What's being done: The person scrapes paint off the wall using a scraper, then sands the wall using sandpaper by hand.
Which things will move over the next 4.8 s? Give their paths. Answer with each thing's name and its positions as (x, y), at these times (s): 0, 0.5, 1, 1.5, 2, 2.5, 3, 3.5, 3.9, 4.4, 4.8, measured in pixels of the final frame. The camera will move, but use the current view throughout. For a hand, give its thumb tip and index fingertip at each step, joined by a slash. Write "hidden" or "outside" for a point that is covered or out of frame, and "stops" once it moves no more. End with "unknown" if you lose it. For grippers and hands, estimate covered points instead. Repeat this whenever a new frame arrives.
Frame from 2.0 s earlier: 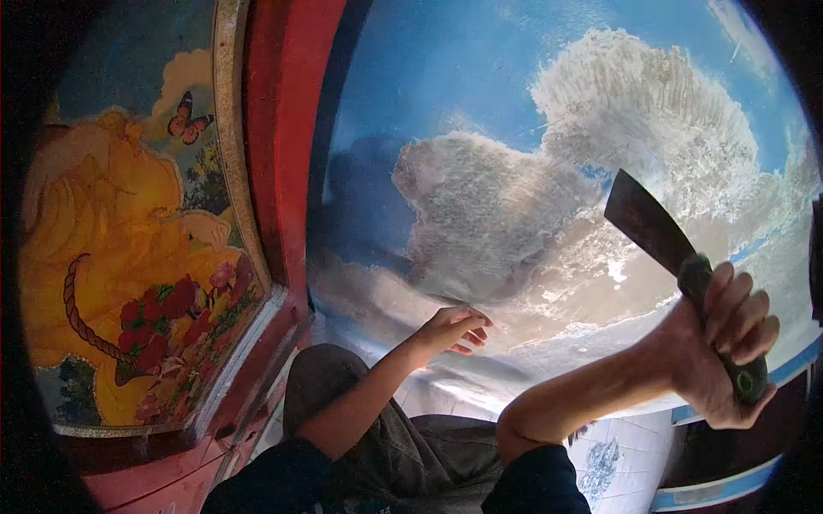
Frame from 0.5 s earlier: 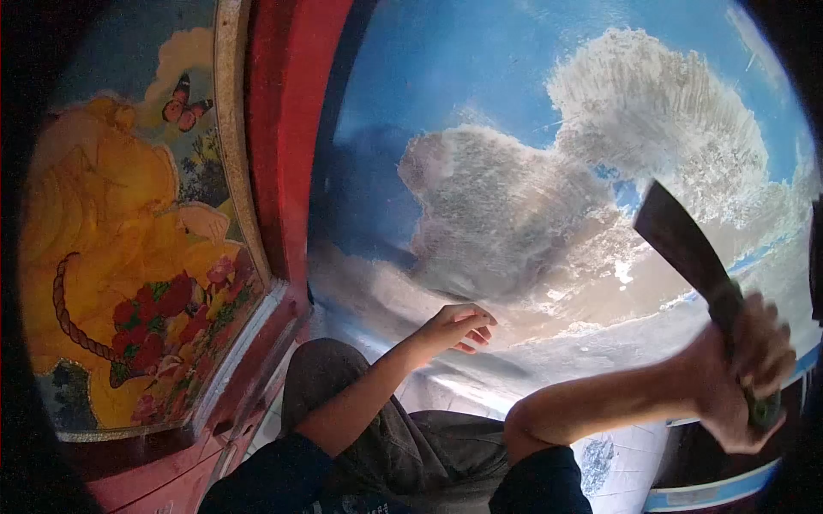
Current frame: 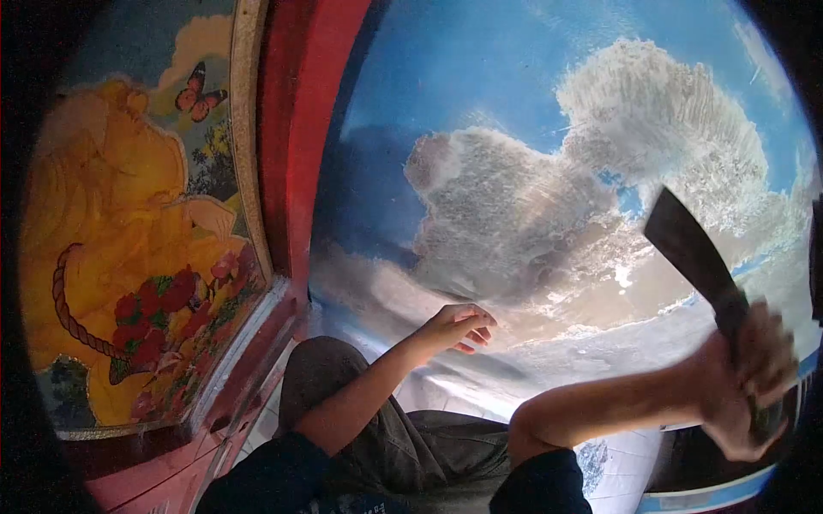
paint scraper with black and green handle: (729, 305) (739, 283) (766, 280) (743, 265) (738, 263) (712, 238) (676, 226) (707, 245) (731, 278) (719, 270) (738, 286)

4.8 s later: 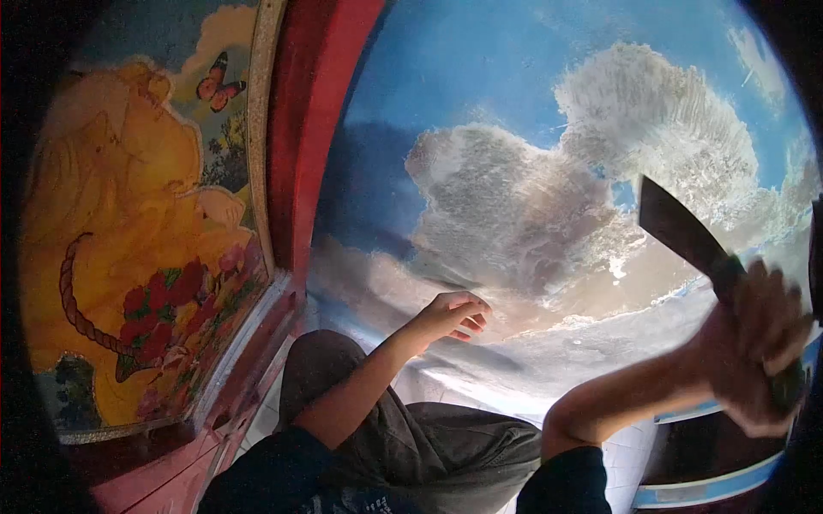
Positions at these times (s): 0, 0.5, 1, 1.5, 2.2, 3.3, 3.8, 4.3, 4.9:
paint scraper with black and green handle: (727, 274) (734, 279) (730, 279) (736, 279) (719, 278) (687, 250) (722, 281) (728, 288) (713, 265)
right hand: (785, 398)/(759, 366) (794, 368)/(765, 346) (788, 370)/(763, 353) (789, 354)/(769, 322) (769, 372)/(775, 308) (778, 346)/(742, 322) (777, 392)/(753, 356) (783, 367)/(755, 347) (781, 388)/(773, 333)

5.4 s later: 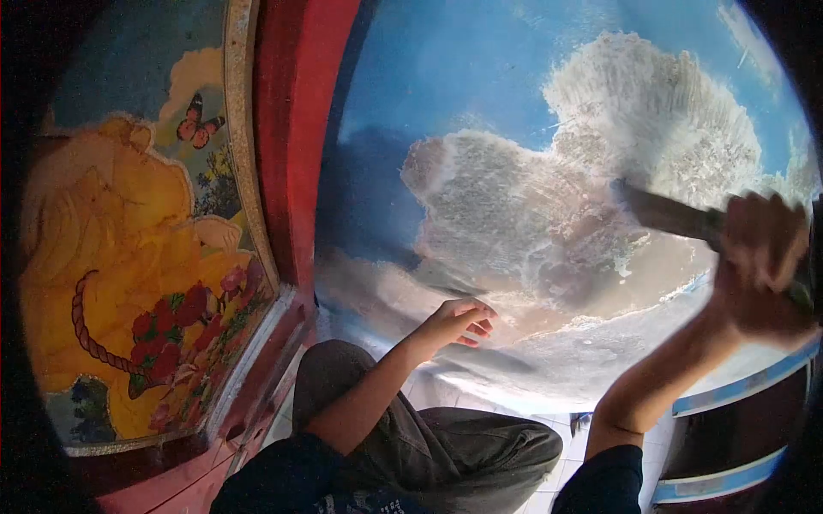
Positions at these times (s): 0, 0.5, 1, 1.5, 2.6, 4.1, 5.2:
paint scraper with black and green handle: (714, 227) (754, 222) (788, 264) (777, 267) (750, 276) (778, 289) (628, 404)

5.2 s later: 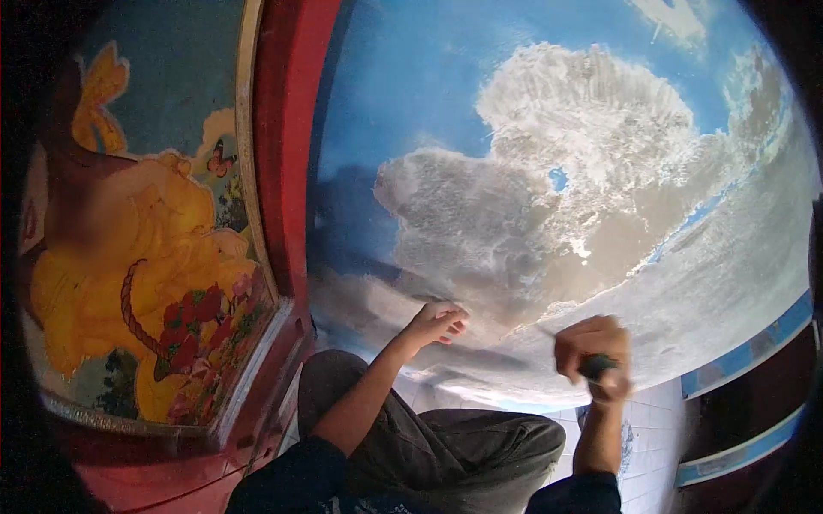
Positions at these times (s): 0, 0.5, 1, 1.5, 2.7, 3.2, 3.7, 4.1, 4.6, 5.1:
paint scraper with black and green handle: (586, 357) (542, 387) (517, 385) (482, 395) (487, 394) (521, 341) (615, 329) (657, 278) (734, 262) (725, 264)
left hand: (465, 312)/(467, 319) (537, 384)/(544, 367) (515, 395)/(517, 380) (474, 400)/(464, 386) (481, 401)/(474, 389) (546, 354)/(533, 347) (650, 287)/(620, 288) (703, 230)/(681, 215) (793, 244)/(728, 229) (794, 253)/(724, 228)
right hand: (591, 378)/(573, 375) (518, 393)/(528, 376) (546, 397)/(526, 390) (510, 400)/(495, 396) (518, 403)/(500, 396) (518, 399)/(504, 401) (512, 402)/(501, 403) (510, 404)/(501, 406) (508, 403)/(499, 405) (497, 406)/(491, 409)

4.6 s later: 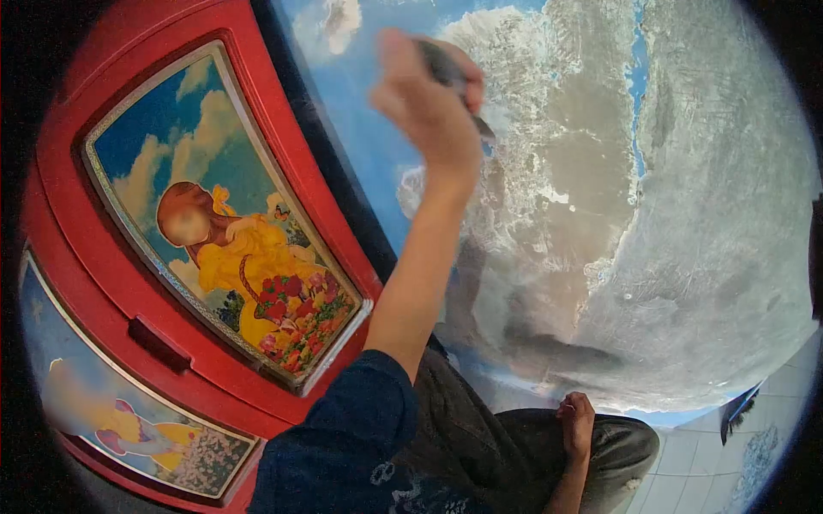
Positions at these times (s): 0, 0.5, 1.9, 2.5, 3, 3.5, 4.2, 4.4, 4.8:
paint scraper with black and green handle: (460, 93) (446, 107) (436, 111) (440, 104) (484, 109) (448, 119) (444, 124) (413, 128) (395, 135)
left hand: (347, 47)/(459, 74) (322, 68)/(443, 82) (354, 52)/(453, 87) (323, 65)/(416, 83) (379, 57)/(464, 93) (307, 99)/(409, 102) (382, 58)/(467, 85) (349, 77)/(411, 118) (332, 84)/(389, 121)
right hand: (578, 395)/(570, 398) (566, 398)/(561, 402) (553, 408)/(552, 409) (550, 410)/(550, 410) (550, 412)/(549, 412) (547, 411)/(548, 412) stops

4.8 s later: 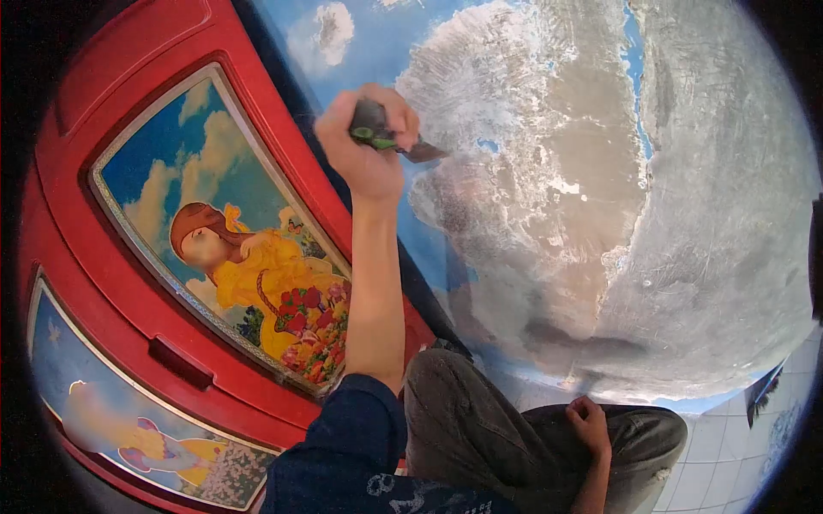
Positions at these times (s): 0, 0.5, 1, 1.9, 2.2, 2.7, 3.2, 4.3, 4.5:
paint scraper with black and green handle: (396, 139) (402, 121) (388, 129) (402, 127) (414, 134) (408, 125) (397, 115) (438, 116) (430, 115)
left hand: (328, 95)/(389, 126) (298, 87)/(353, 110) (281, 111)/(334, 125) (283, 113)/(341, 124) (304, 106)/(358, 122) (297, 92)/(354, 113) (283, 85)/(354, 112) (349, 64)/(404, 109) (348, 61)/(403, 108)

